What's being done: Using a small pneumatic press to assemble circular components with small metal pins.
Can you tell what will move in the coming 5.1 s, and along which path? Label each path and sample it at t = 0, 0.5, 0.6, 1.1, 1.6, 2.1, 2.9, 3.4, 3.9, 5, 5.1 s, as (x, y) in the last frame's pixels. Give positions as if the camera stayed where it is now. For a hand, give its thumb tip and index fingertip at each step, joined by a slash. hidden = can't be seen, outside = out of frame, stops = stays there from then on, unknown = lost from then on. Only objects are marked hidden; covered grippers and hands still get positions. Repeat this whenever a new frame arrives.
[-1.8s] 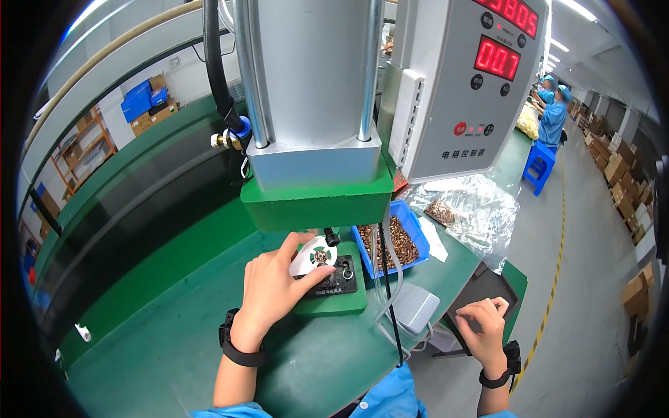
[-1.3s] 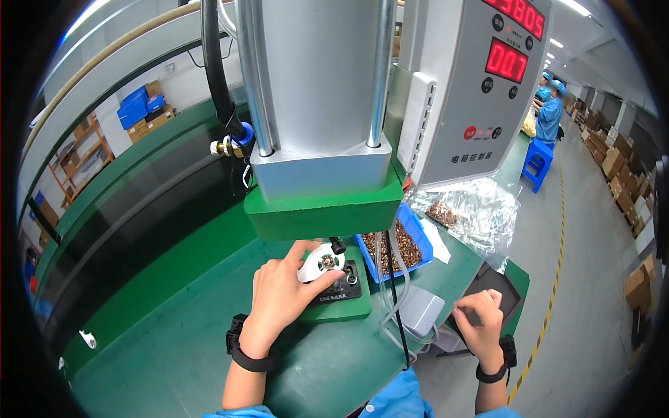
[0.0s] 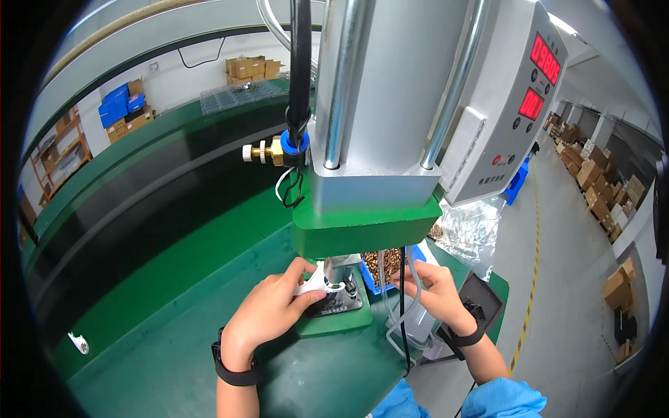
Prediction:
white round plastic component with wire: (319, 282) (318, 278) (318, 278) (327, 275) (322, 279) (320, 278) (280, 192) stops
white round plastic component with wire: (79, 343) (79, 343) (79, 343) (79, 343) (79, 343) (79, 343) (116, 313) (324, 290) (332, 278) (318, 282) (320, 282)
left hand: (322, 296)/(310, 275) (322, 292)/(312, 278) (323, 292)/(312, 279) (320, 294)/(306, 280) (315, 285)/(307, 280) (316, 264)/(316, 264) (110, 318)/(108, 319) (305, 284)/(299, 267) (315, 277)/(313, 265) (304, 285)/(300, 286) (302, 286)/(300, 288)
right hand: (398, 285)/(396, 275) (339, 278)/(337, 267) (341, 279)/(338, 267) (400, 293)/(404, 273) (380, 266)/(377, 259) (394, 261)/(394, 260) (417, 281)/(416, 274) (434, 299)/(434, 294) (425, 305)/(426, 300) (409, 281)/(406, 271) (394, 282)/(392, 273)

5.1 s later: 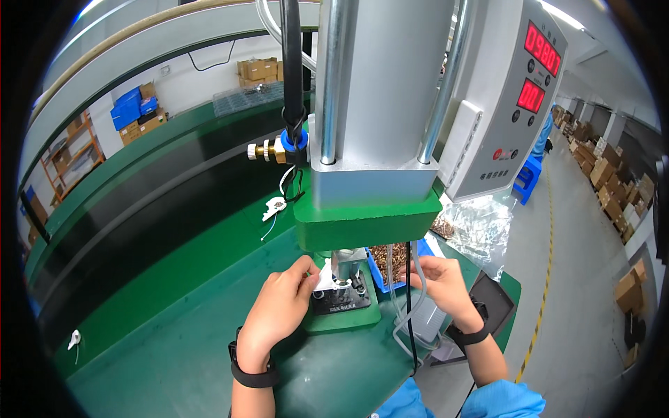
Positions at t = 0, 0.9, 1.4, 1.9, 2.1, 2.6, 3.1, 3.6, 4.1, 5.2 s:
white round plastic component with wire: (330, 276) (340, 274) (329, 276) (339, 274) (342, 261) (233, 229) (233, 229) (233, 229) (233, 229) hidden
white round plastic component with wire: (74, 339) (74, 339) (74, 339) (74, 339) (74, 339) (74, 339) (103, 314) (260, 305) (381, 284) (358, 268)
left hand: (312, 278)/(310, 279) (315, 276)/(311, 278) (315, 276)/(309, 279) (320, 272)/(314, 277) (300, 259)/(299, 264) (175, 267)/(159, 261) (110, 317)/(106, 316) (283, 295)/(264, 255) (339, 287)/(319, 257) (325, 293)/(310, 276)
right hand: (401, 276)/(399, 268) (394, 280)/(394, 257) (392, 265)/(394, 253) (391, 262)/(388, 260) (392, 264)/(392, 263) (422, 275)/(421, 266) (449, 288)/(449, 283) (438, 301)/(436, 296) (460, 306)/(461, 302) (398, 292)/(399, 284)

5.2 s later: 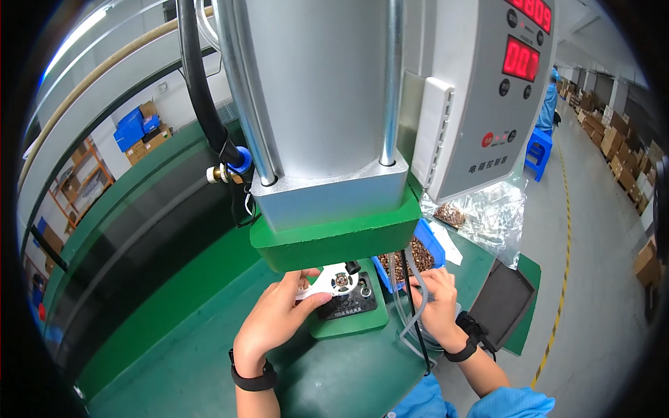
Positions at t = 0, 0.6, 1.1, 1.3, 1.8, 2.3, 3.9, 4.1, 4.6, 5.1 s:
white round plastic component with wire: (333, 280) (324, 288) (320, 292) (316, 291) (321, 287) (309, 288) (320, 281) (290, 269) (246, 270) (246, 270)
left hand: (328, 296)/(313, 280) (328, 294)/(314, 285) (331, 292)/(315, 282) (329, 294)/(315, 284) (331, 294)/(316, 284) (330, 292)/(316, 284) (329, 287)/(321, 275) (285, 261)/(290, 257) (210, 260)/(197, 251) (208, 258)/(200, 244)
right hand: (408, 289)/(408, 281) (422, 285)/(423, 278) (428, 287)/(430, 279) (441, 282)/(441, 274) (363, 275)/(363, 268) (345, 276)/(344, 266) (403, 262)/(403, 255) (408, 259)/(407, 253) (445, 245)/(445, 231) (445, 249)/(441, 245)

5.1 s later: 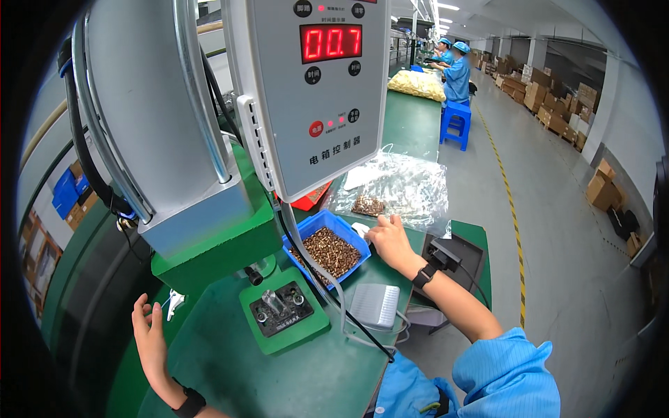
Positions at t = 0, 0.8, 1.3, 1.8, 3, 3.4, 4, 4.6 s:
white tissue: (363, 232) (406, 230) (405, 228) (401, 244) (394, 221) (385, 249) (382, 236) (382, 238)
left hand: (155, 305)/(145, 294) (158, 305)/(148, 291) (162, 307)/(153, 292) (168, 309)/(158, 293) (174, 311)/(163, 296) (177, 312)/(166, 297) stops
right hand: (374, 240)/(369, 237) (408, 228)/(408, 224) (406, 229)/(404, 225) (406, 234)/(402, 230) (403, 245)/(392, 227) (395, 253)/(391, 246) (397, 245)/(392, 240) (392, 243)/(392, 240)

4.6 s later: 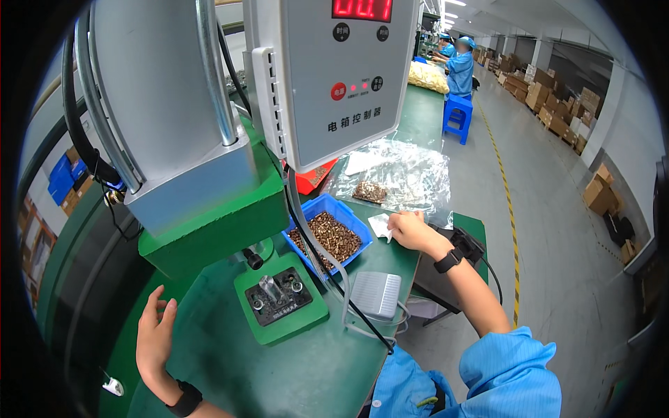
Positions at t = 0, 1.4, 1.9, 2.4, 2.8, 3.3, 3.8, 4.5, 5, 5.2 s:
white round plastic component with wire: (113, 387) (113, 387) (113, 387) (125, 351) (143, 331) (232, 288) (254, 281) (245, 288) stops
white tissue: (380, 226) (394, 227) stops
left hand: (172, 302)/(161, 288) (166, 305)/(156, 292) (170, 308)/(158, 296) (143, 345)/(131, 333) (138, 339)/(138, 339) (238, 289)/(232, 286) (238, 282)/(236, 285) (232, 286)/(227, 289) stops
right hand: (391, 231)/(390, 228) (330, 252)/(331, 247) (327, 236)/(324, 231) (397, 235)/(398, 227) (403, 231)/(403, 224) (452, 265)/(453, 260) (467, 278)/(469, 274) (476, 293)/(479, 291) (484, 299)/(487, 296) (460, 290)/(462, 284)

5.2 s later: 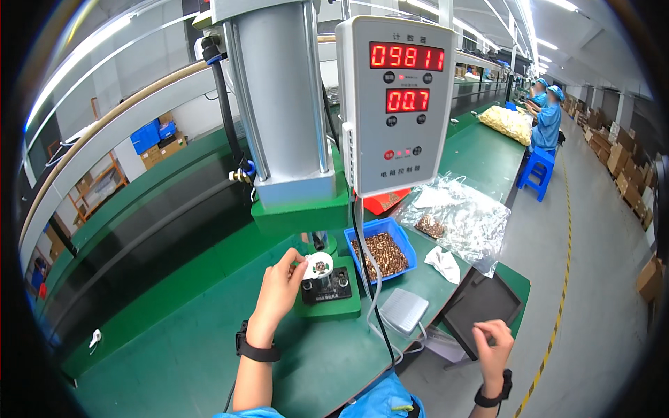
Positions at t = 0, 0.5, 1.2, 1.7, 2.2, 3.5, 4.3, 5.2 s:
white round plastic component with wire: (317, 265) (322, 283) (324, 275) (335, 276) (341, 278) (330, 245) (251, 235) (251, 235)
white round plastic component with wire: (95, 336) (95, 336) (95, 336) (95, 336) (95, 336) (95, 336) (130, 304) (287, 254)
left hand: (303, 262)/(298, 264) (303, 269)/(303, 269) (306, 272)/(304, 270) (306, 270)/(307, 269) (302, 271)/(303, 268) (271, 249)/(279, 251) (140, 314)/(131, 312) (317, 283)/(307, 255)
right hand: (474, 332)/(477, 328) (392, 292)/(393, 288) (400, 276)/(397, 268) (330, 271)/(329, 264) (402, 282)/(406, 253) (387, 259)/(378, 241) (392, 259)/(392, 255) (412, 288)/(414, 284)

